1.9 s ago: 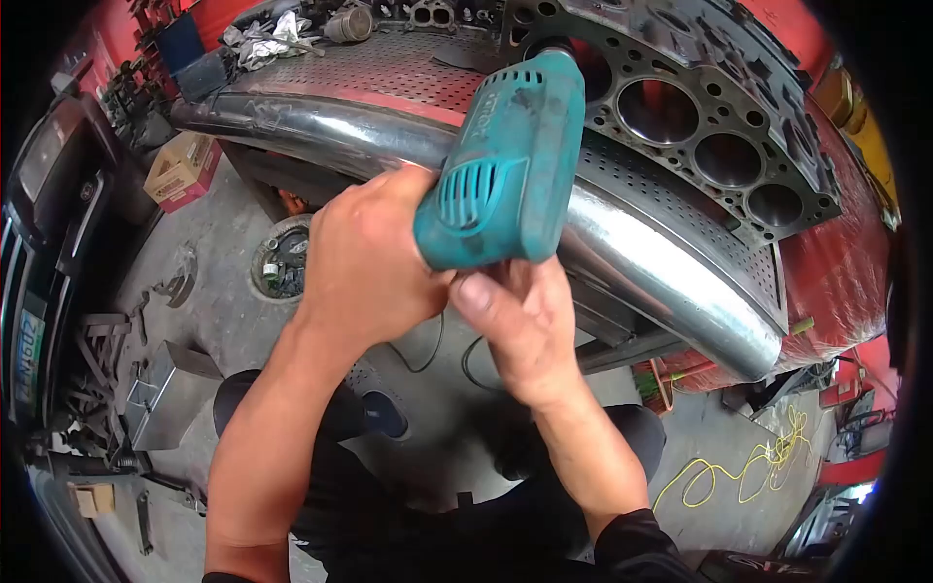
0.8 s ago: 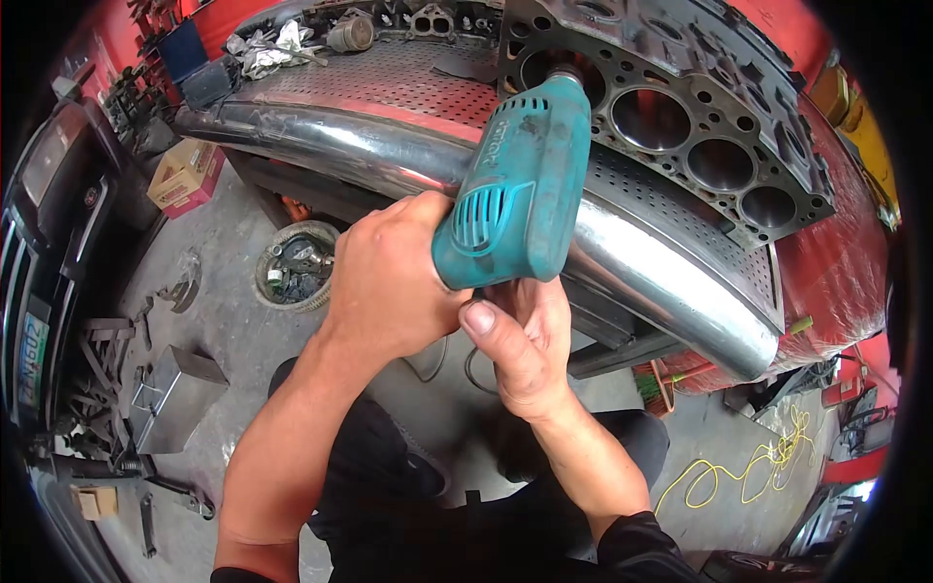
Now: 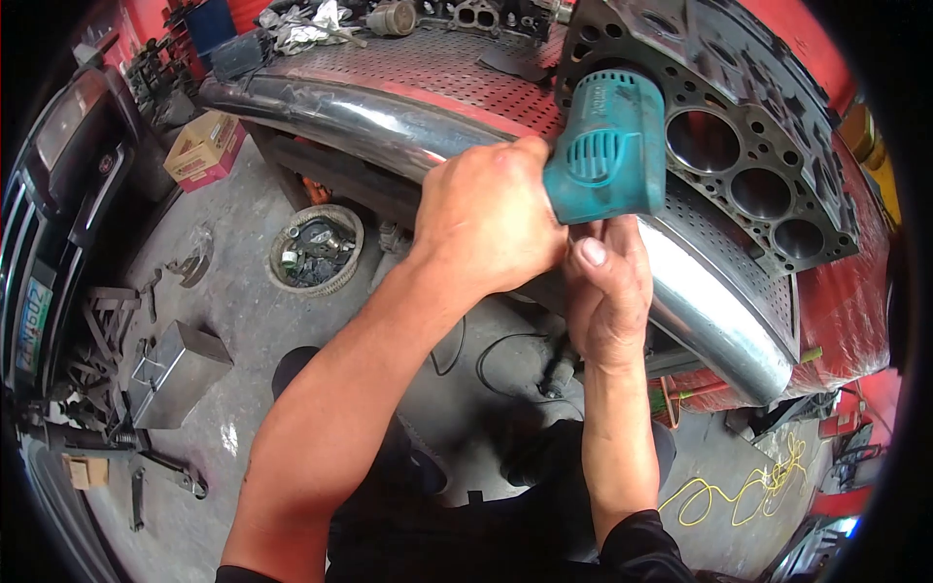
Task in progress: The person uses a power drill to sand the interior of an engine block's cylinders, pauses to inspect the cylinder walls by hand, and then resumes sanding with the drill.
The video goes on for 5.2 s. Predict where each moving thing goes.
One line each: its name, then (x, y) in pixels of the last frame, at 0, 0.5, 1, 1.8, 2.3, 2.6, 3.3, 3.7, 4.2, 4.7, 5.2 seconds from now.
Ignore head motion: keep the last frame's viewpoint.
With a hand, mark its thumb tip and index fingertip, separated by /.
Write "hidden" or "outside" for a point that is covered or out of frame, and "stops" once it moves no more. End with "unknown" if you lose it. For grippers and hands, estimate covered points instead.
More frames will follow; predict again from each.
teal power drill: (611, 147) (608, 138) (580, 192) (562, 238) (584, 182) (587, 150) (609, 135) (601, 155) (553, 217) (553, 233) (583, 191)
left hand: (554, 215)/(527, 181) (540, 202)/(527, 173) (500, 257)/(488, 225) (476, 324)/(467, 286) (513, 258)/(502, 220) (526, 230)/(513, 201) (555, 193)/(538, 167) (538, 231)/(529, 189) (483, 320)/(484, 267) (487, 336)/(488, 290) (516, 288)/(511, 236)
right hand: (580, 244)/(581, 162) (594, 239)/(586, 149) (520, 353)/(543, 214) (483, 426)/(518, 271) (525, 349)/(550, 206) (544, 303)/(580, 159) (691, 214)/(623, 139) (665, 256)/(612, 167) (593, 392)/(559, 251) (581, 406)/(566, 269) (638, 326)/(603, 212)

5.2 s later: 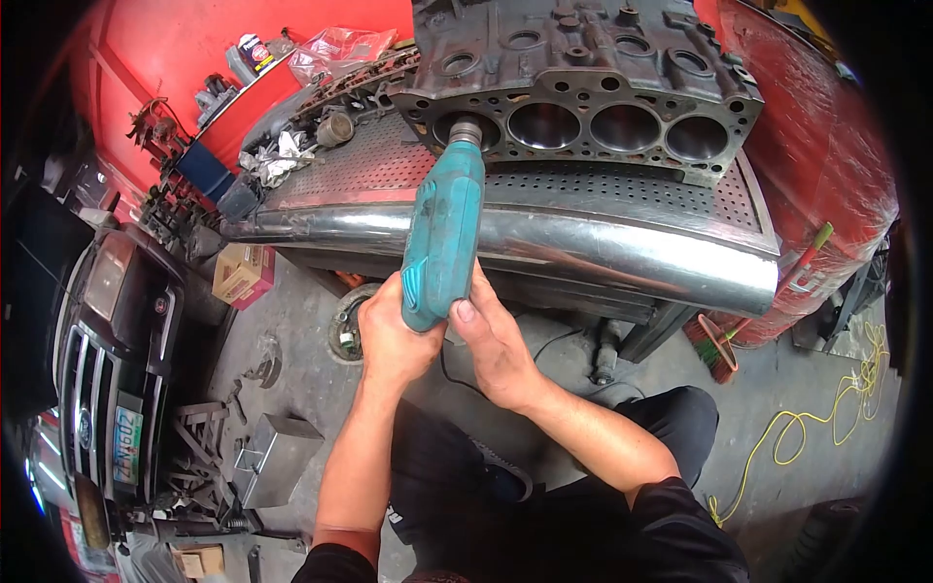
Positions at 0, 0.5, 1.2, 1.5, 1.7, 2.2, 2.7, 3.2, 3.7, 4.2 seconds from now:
teal power drill: (443, 230) (453, 198) (458, 180) (458, 178) (455, 197) (446, 267) (446, 276) (455, 221) (461, 187) (460, 178)
left hand: (446, 305)/(428, 274) (446, 265)/(434, 245) (453, 241)/(436, 224) (454, 245)/(437, 227) (451, 264)/(433, 245) (433, 335)/(413, 316) (432, 349)/(412, 327) (446, 293)/(424, 272) (447, 252)/(435, 235) (451, 242)/(435, 229)
right hand: (455, 305)/(463, 235) (468, 248)/(456, 208) (500, 196)/(458, 189) (504, 194)/(462, 186) (490, 216)/(454, 207) (475, 336)/(450, 290) (466, 359)/(449, 300) (488, 267)/(458, 242) (505, 205)/(467, 197) (509, 193)/(462, 190)

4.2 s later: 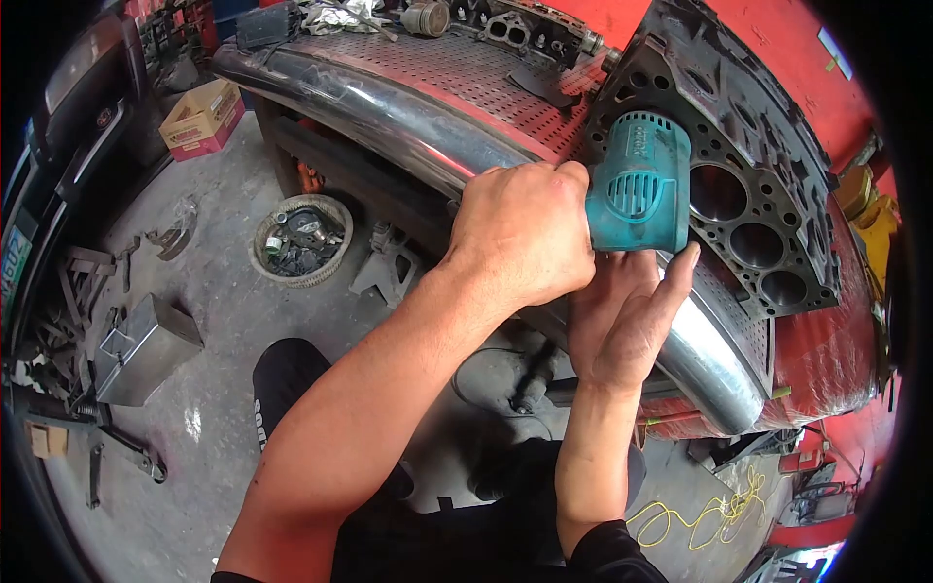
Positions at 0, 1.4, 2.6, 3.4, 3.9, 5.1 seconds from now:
teal power drill: (641, 181) (610, 275) (640, 180) (614, 278) (591, 321) (636, 198)
left hand: (569, 233)/(556, 204) (509, 347)/(504, 311) (564, 230)/(558, 203) (515, 345)/(514, 308) (488, 392)/(485, 364) (561, 255)/(550, 220)
right hand: (699, 245)/(618, 188) (647, 403)/(576, 295) (703, 244)/(623, 184) (656, 393)/(580, 296) (607, 459)/(552, 340) (687, 263)/(621, 212)

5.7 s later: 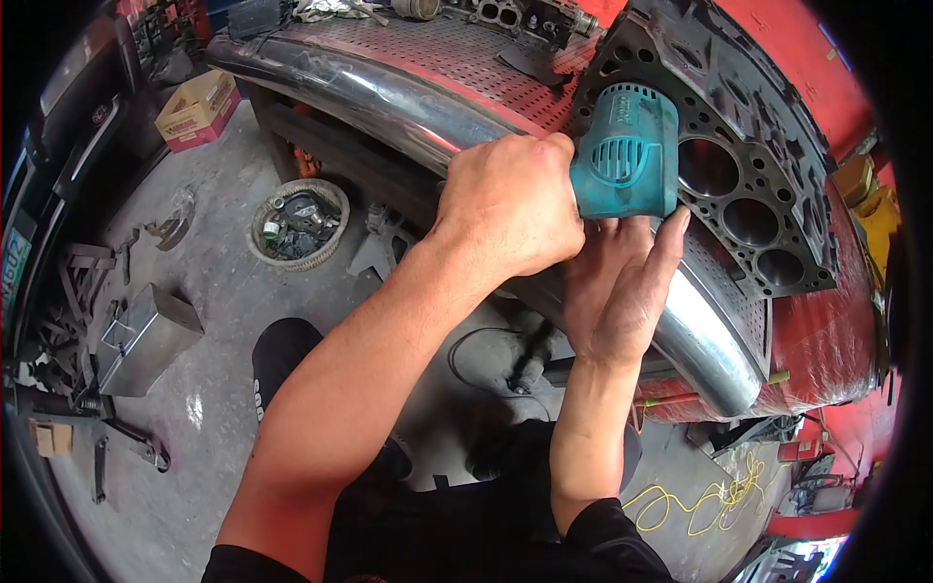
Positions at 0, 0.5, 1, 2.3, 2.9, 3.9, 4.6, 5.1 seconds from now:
teal power drill: (628, 152) (606, 192) (576, 267) (610, 186) (627, 155) (574, 256) (583, 242) (603, 189)
left hand: (553, 204)/(546, 175) (521, 255)/(515, 217) (474, 340)/(476, 301) (536, 256)/(523, 217) (555, 207)/(544, 176) (477, 327)/(475, 294) (490, 315)/(488, 278) (522, 246)/(519, 215)
right hand: (689, 208)/(615, 158) (659, 270)/(586, 207) (603, 402)/(555, 290) (657, 261)/(598, 204) (685, 210)/(620, 160) (608, 384)/(563, 270) (617, 363)/(567, 266) (651, 265)/(594, 208)

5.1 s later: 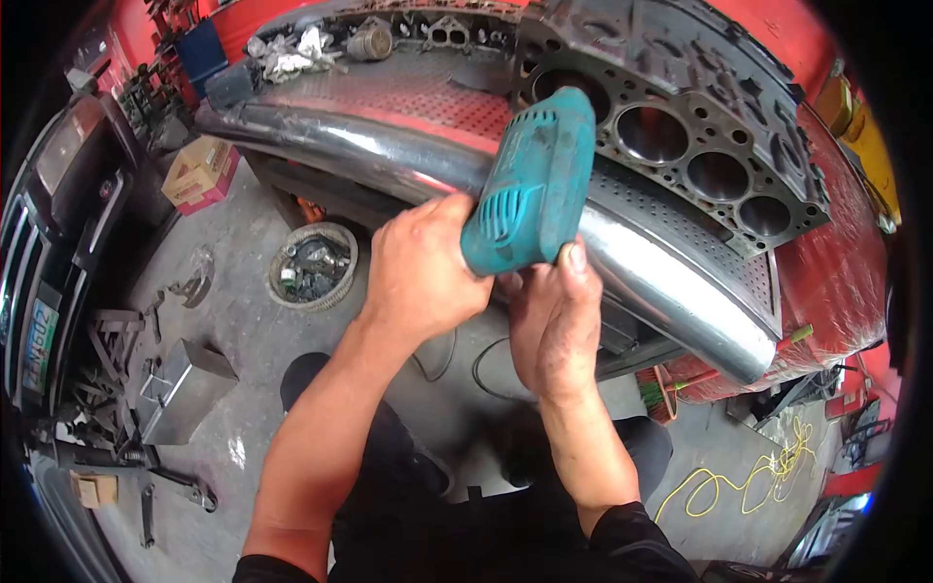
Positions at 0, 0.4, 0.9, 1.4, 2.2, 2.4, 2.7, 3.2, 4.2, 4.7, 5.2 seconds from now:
teal power drill: (535, 184) (547, 159) (559, 146) (538, 173) (500, 277) (498, 273) (511, 244) (524, 197) (547, 145) (553, 142) (504, 260)
left hand: (479, 253)/(469, 226) (497, 228)/(481, 198) (500, 211)/(491, 176) (481, 239)/(470, 209) (437, 353)/(424, 319) (438, 351)/(425, 318) (452, 321)/(437, 289) (477, 272)/(460, 242) (506, 221)/(482, 187) (508, 219)/(485, 185) (451, 329)/(431, 302)
right hand: (580, 243)/(532, 203) (600, 195)/(538, 170) (621, 173)/(545, 152) (588, 211)/(531, 185) (522, 397)/(506, 283) (520, 393)/(508, 280) (542, 335)/(516, 257) (563, 260)/(529, 212) (614, 184)/(545, 155) (619, 185)/(544, 154) (530, 379)/(515, 281)

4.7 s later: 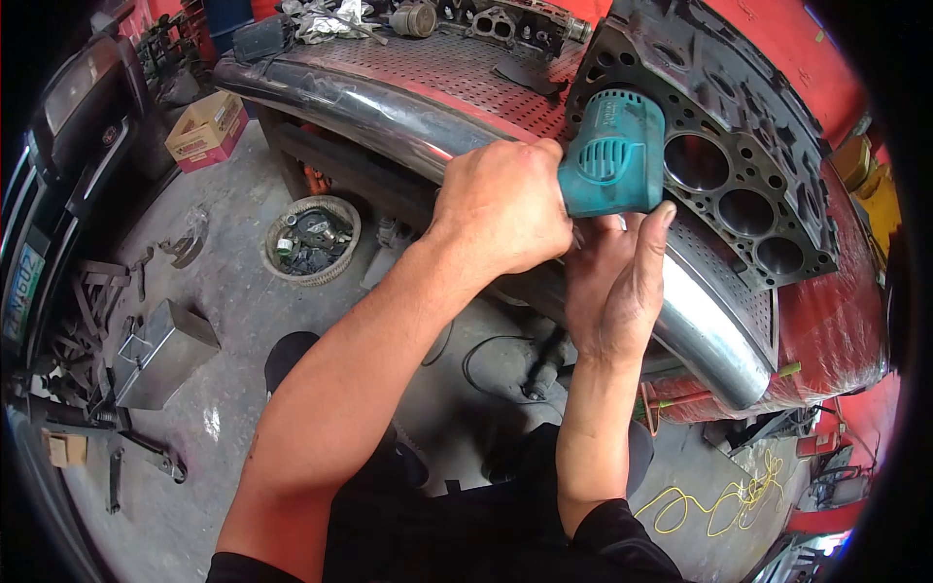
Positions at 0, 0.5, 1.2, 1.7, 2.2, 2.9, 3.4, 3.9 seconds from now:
teal power drill: (615, 153) (564, 261) (583, 231) (596, 188) (610, 160) (615, 151) (558, 240) (544, 279)
left hand: (553, 220)/(535, 181) (487, 324)/(473, 294) (504, 297)/(501, 259) (538, 261)/(519, 219) (546, 221)/(530, 189) (550, 212)/(536, 178) (485, 307)/(470, 270) (460, 355)/(456, 310)
right hand: (678, 208)/(604, 163) (596, 385)/(566, 284) (625, 334)/(585, 259) (647, 264)/(601, 209) (670, 218)/(602, 173) (676, 204)/(605, 161) (589, 359)/(561, 255) (561, 427)/(546, 294)

